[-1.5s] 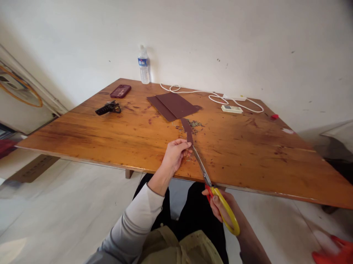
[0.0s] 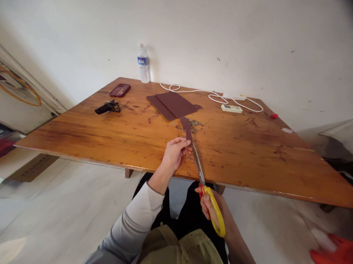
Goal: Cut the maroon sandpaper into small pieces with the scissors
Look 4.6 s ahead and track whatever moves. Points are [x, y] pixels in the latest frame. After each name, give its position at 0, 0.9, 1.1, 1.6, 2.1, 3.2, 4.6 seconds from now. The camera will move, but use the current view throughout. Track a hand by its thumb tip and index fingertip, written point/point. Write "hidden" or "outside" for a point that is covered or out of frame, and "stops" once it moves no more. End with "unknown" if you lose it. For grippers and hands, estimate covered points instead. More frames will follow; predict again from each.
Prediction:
right hand: [203, 192]/[195, 191] [198, 192]/[192, 191] [198, 191]/[192, 193] [196, 192]/[192, 201] [194, 195]/[189, 203] [203, 192]/[197, 200] [196, 188]/[189, 197]

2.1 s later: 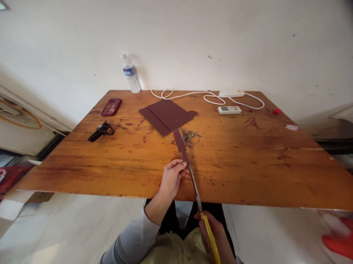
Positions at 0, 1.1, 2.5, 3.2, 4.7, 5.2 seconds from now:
right hand: [198, 219]/[194, 224] [206, 218]/[201, 220] [198, 217]/[193, 220] [196, 217]/[195, 227] [202, 217]/[201, 224] [201, 216]/[203, 223]

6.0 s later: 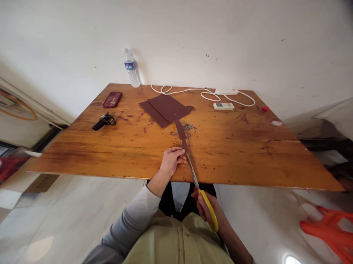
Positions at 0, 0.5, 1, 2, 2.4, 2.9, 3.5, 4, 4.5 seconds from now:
right hand: [197, 193]/[192, 199] [188, 191]/[186, 197] [185, 191]/[187, 201] [192, 193]/[194, 202] [193, 193]/[196, 201] [194, 192]/[197, 201] [194, 193]/[193, 199] [190, 192]/[188, 196] [189, 191]/[188, 198]

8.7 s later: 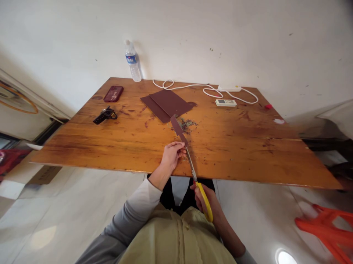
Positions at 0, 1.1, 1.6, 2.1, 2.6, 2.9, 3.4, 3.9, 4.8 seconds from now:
right hand: [192, 186]/[191, 191] [194, 188]/[193, 194] [194, 187]/[195, 191] [194, 187]/[196, 191] [195, 188]/[200, 193] [195, 187]/[195, 190] [191, 186]/[189, 191] [186, 187]/[188, 192] [188, 187]/[191, 196]

